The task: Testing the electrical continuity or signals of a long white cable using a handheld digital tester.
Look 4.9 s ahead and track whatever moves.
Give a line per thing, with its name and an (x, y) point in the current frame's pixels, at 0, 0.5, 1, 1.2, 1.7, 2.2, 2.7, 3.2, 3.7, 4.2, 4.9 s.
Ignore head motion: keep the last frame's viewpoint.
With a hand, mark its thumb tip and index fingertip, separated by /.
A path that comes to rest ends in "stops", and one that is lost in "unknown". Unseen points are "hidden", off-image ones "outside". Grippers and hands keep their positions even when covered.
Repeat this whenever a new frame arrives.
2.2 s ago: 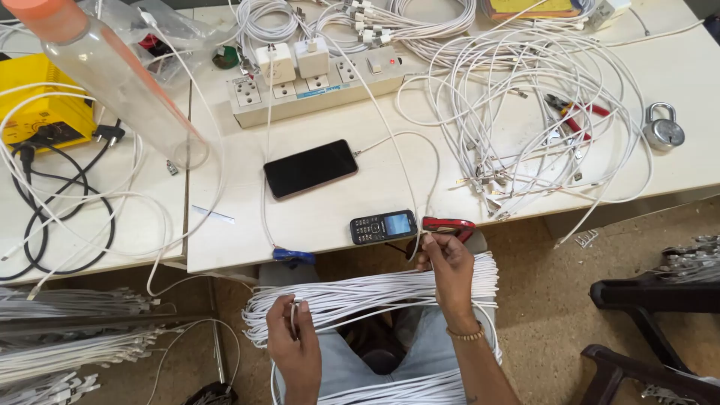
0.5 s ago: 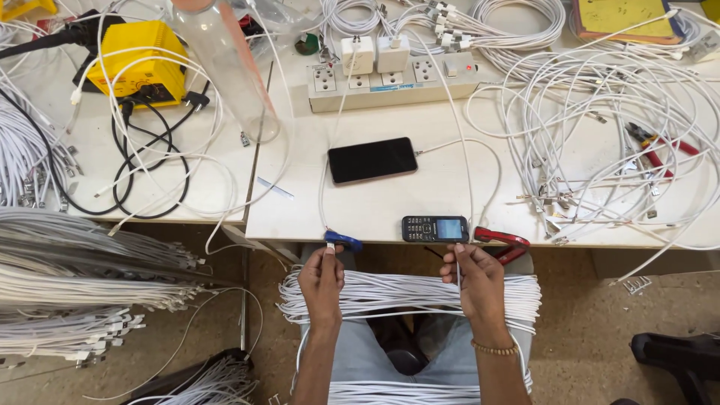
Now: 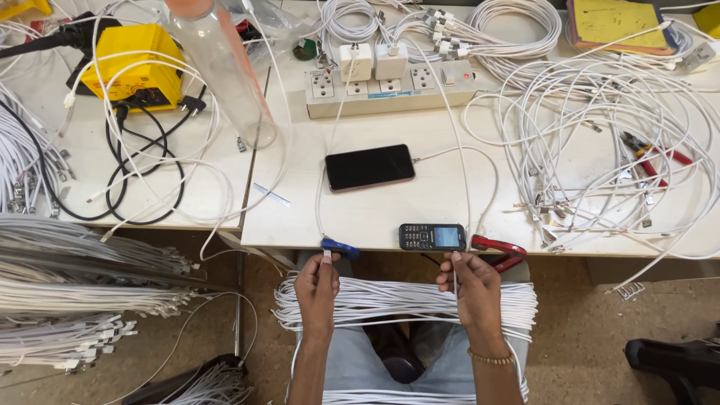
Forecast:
long white USB cable: (515, 360) (515, 361) (456, 285) (516, 365) (517, 364) (519, 363) (520, 367) (521, 376) (518, 373) hidden hidden
left hand: (328, 259)/(339, 259) (327, 261)/(338, 259) (325, 256)/(335, 255) (328, 255)/(338, 257) (325, 254)/(339, 261) (325, 254)/(338, 258) (326, 253)/(336, 257) (325, 257)/(337, 260) (324, 260)/(336, 270) (238, 389)/(218, 395) (386, 332)/(396, 331)
right hand: (456, 256)/(448, 258) (457, 256)/(448, 257) (458, 255)/(450, 258) (456, 255)/(449, 259) (455, 258)/(442, 260) (455, 256)/(442, 258) (455, 255)/(444, 260) (455, 259)/(443, 263) (453, 264)/(443, 273) (584, 368)/(620, 373) (423, 314)/(409, 322)

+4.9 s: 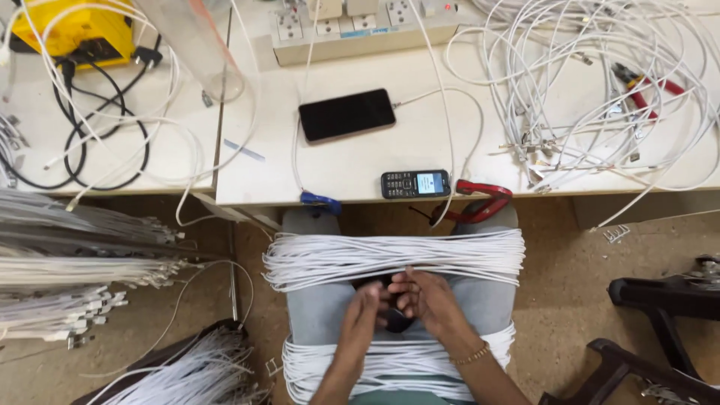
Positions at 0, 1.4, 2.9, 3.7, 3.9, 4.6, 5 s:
long white USB cable: (388, 273) (388, 348) (507, 306) (496, 298) (498, 301) stops
left hand: (373, 290)/(384, 289) (166, 305)/(183, 297) (338, 264)/(350, 258) (308, 220)/(310, 220) (308, 217)/(311, 221) (308, 216)/(312, 216) (307, 214)/(312, 214)
right hand: (411, 271)/(397, 280) (555, 260)/(552, 245) (441, 212)/(433, 213) stops

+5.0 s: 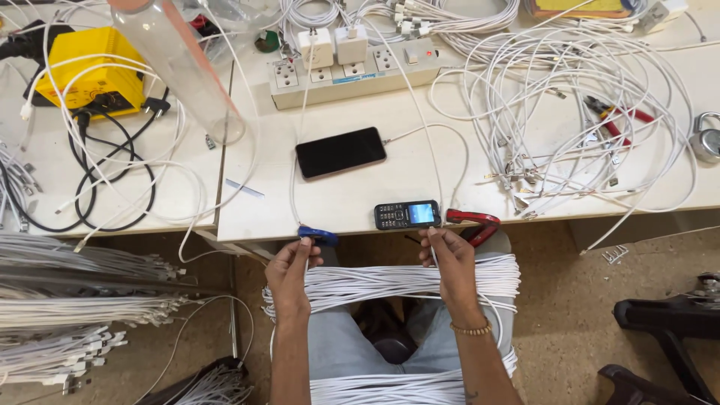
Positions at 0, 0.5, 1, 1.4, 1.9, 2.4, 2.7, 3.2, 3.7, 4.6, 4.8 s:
long white USB cable: (498, 323) (499, 323) (499, 326) (520, 338) (375, 366) hidden hidden hidden hidden hidden hidden
long white USB cable: hidden hidden hidden hidden hidden (391, 302) (401, 308) (403, 357) (472, 359) (383, 378) (380, 377)
left hand: (307, 242)/(312, 241) (305, 242)/(313, 241) (305, 242)/(313, 243) (304, 246)/(312, 254) (237, 356)/(210, 367) (353, 326)/(359, 325) (289, 302)/(294, 303) (167, 361)/(181, 369) (264, 297)/(272, 290) (314, 289)/(323, 284) (311, 274)/(318, 271)
right hand: (433, 232)/(423, 235) (433, 232)/(422, 235) (431, 232)/(420, 236) (448, 273)/(444, 274) (497, 311)/(482, 309) (431, 293)/(421, 303) (491, 305)/(481, 301) (609, 293)/(606, 294) (455, 261)/(450, 253) (435, 236)/(430, 236) (435, 234)/(431, 236)

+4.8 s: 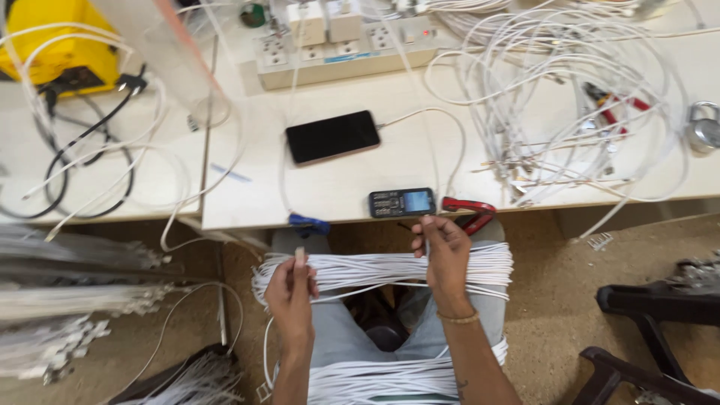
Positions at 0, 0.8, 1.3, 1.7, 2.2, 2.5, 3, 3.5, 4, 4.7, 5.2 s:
long white USB cable: (371, 364) (437, 353) (437, 352) (437, 354) (436, 356) (437, 361) (435, 359) (377, 345) hidden hidden hidden
long white USB cable: hidden hidden hidden hidden hidden hidden hidden hidden hidden (387, 343) (318, 332)
left hand: (300, 261)/(307, 259) (301, 239)/(301, 237) (292, 235)/(312, 237) (288, 230)/(308, 233) (289, 230)/(308, 232) (289, 230)/(307, 235) (288, 232)/(307, 238) (292, 274)/(293, 277) (276, 304)/(271, 293) (295, 304)/(301, 312) unknown
right hand: (427, 220)/(423, 222) (424, 219)/(418, 223) (426, 217)/(419, 221) (425, 219)/(420, 223) (425, 219)/(418, 222) (424, 219)/(418, 224) (422, 220)/(417, 225) (487, 270)/(485, 260) (449, 293)/(435, 295) (440, 355)/(430, 358) (545, 275)/(538, 276)

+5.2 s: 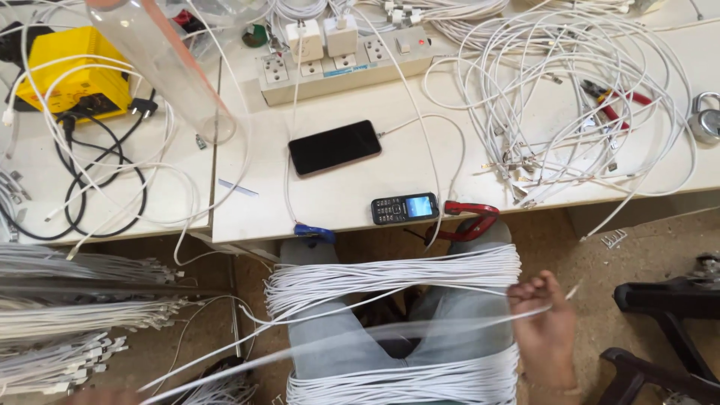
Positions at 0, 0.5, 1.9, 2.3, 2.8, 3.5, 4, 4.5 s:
long white USB cable: (326, 343) (332, 305) (374, 375) (276, 370) stops
right hand: (552, 277)/(545, 279) (489, 301)/(474, 293) (516, 251)/(509, 242) (430, 237)/(421, 233) (422, 234)/(421, 228) (428, 225)/(418, 229) stops

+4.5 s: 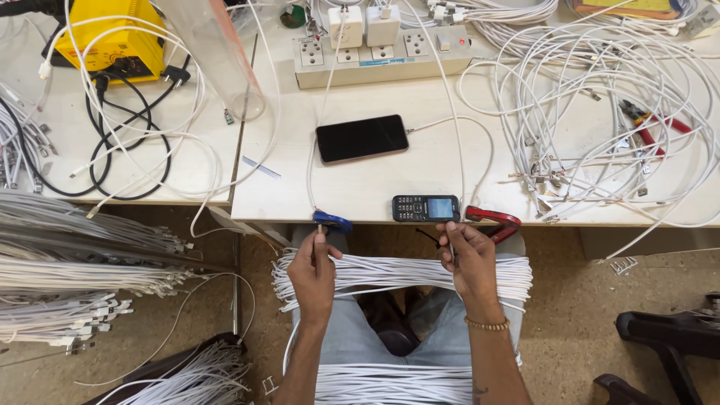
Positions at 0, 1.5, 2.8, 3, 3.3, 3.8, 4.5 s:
long white USB cable: (286, 354) (288, 332) (289, 345) (287, 353) (283, 360) (282, 351) (378, 354)
left hand: (323, 237)/(330, 229) (321, 222)/(335, 232) (323, 224)/(336, 230) (320, 224)/(334, 231) (321, 225)/(334, 231) (317, 225)/(332, 234) (255, 328)/(231, 325)
right hand: (452, 225)/(441, 228) (452, 224)/(441, 229) (455, 225)/(442, 230) (454, 225)/(442, 231) (452, 225)/(441, 231) (451, 226)/(439, 231) (504, 300)/(499, 294)

